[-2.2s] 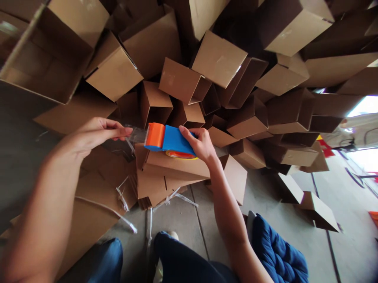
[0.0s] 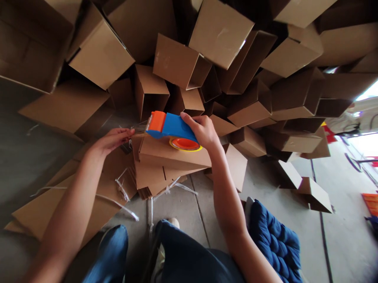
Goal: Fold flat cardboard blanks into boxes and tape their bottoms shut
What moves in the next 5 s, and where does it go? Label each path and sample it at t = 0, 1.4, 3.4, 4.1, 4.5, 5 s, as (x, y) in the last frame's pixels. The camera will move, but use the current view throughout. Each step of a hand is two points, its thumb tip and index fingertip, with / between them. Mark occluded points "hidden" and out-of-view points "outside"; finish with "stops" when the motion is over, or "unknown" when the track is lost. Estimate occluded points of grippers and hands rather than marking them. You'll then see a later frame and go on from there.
left hand: (139, 133)/(134, 134) (145, 137)/(142, 140) (138, 147)/(136, 144) (151, 114)/(150, 119) (155, 109)/(150, 122) (157, 115)/(155, 126)
right hand: (179, 112)/(200, 127) (176, 112)/(193, 128) (176, 113)/(196, 128) (176, 113)/(196, 129) (176, 113)/(195, 129) (174, 116)/(186, 133)

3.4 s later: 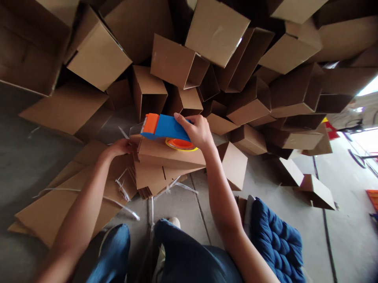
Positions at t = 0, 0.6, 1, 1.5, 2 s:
left hand: (137, 148)/(135, 144) (149, 114)/(148, 119) (153, 109)/(148, 122) (155, 115)/(153, 126) (156, 113)/(151, 126)
right hand: (173, 113)/(193, 127) (173, 112)/(192, 128) (173, 112)/(192, 128) (171, 115)/(183, 132) (173, 143)/(171, 115)

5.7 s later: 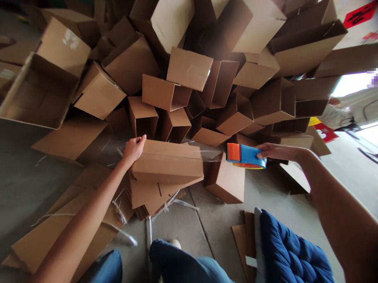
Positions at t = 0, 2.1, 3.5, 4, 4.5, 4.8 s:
blue and orange tape dispenser: (246, 156) (215, 164) (215, 167) (211, 166) (207, 162) (213, 167)
left hand: (145, 136)/(143, 146) (143, 136)/(142, 146) (146, 136)/(143, 146) (152, 139)/(146, 145) stops
right hand: (256, 158)/(259, 163) (217, 164)/(223, 161) (210, 164)/(217, 168) (209, 165)/(214, 168) (207, 160)/(210, 160) (210, 164)/(221, 168)

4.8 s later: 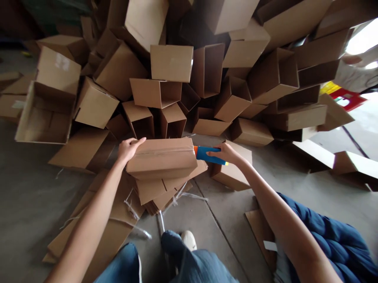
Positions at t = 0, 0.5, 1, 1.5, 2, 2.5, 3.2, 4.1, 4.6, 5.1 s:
blue and orange tape dispenser: (210, 155) (196, 168) (203, 173) (204, 173) (198, 174) (201, 180) (235, 162) stops
long brown cardboard box: (161, 158) (137, 167) (136, 168) (141, 166) (144, 166) (145, 168) (147, 167) (150, 167) stops
left hand: (144, 138)/(140, 145) (129, 146)/(123, 149) (128, 146)/(125, 145) (137, 145)/(131, 146) (138, 145)/(133, 147) (140, 144)/(135, 147) (138, 145)/(134, 150) (126, 140)/(129, 143) (162, 146)/(160, 152) (159, 142)/(155, 142)
right hand: (205, 153)/(218, 155) (199, 169)/(206, 171) (206, 175)/(212, 176) (202, 173)/(213, 176) (193, 174)/(203, 178) (197, 177)/(205, 181) (228, 162)/(238, 156) (160, 151)/(163, 156) (162, 151)/(163, 156) (163, 149)/(164, 154)

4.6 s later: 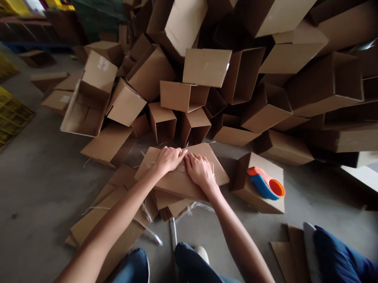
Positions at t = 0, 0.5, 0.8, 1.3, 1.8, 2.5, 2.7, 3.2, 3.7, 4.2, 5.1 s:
long brown cardboard box: (175, 173) (175, 171) (177, 169) (178, 162) (181, 155) stops
left hand: (187, 151)/(182, 157) (184, 147)/(179, 146) (186, 141)/(181, 142) (188, 138)/(184, 141) (183, 127)/(181, 131) (183, 132)/(182, 136) (183, 132)/(182, 134) (174, 142)/(159, 126) (167, 145)/(161, 134) (168, 145)/(161, 139) (163, 144)/(160, 140)
right hand: (187, 157)/(187, 162) (188, 155)/(188, 160) (191, 151)/(190, 156) (191, 146)/(192, 152) (189, 130)/(190, 135) (186, 133)/(186, 136) (186, 132)/(185, 136) (184, 133)/(185, 140) (183, 133)/(185, 139) (173, 136)/(184, 141) (174, 135)/(183, 140)

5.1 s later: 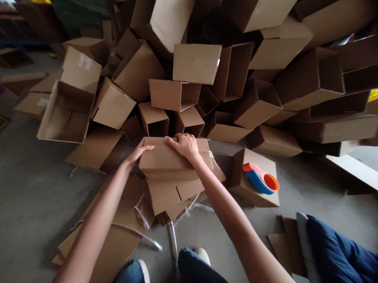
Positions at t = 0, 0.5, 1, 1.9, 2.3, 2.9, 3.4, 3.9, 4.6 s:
right hand: (166, 137)/(176, 141) (162, 148)/(174, 143) (161, 148)/(174, 143) (161, 148)/(175, 143) (162, 149)/(175, 143) (213, 133)/(213, 126) (199, 146)/(206, 140) (200, 146)/(198, 144) (201, 145)/(196, 148)

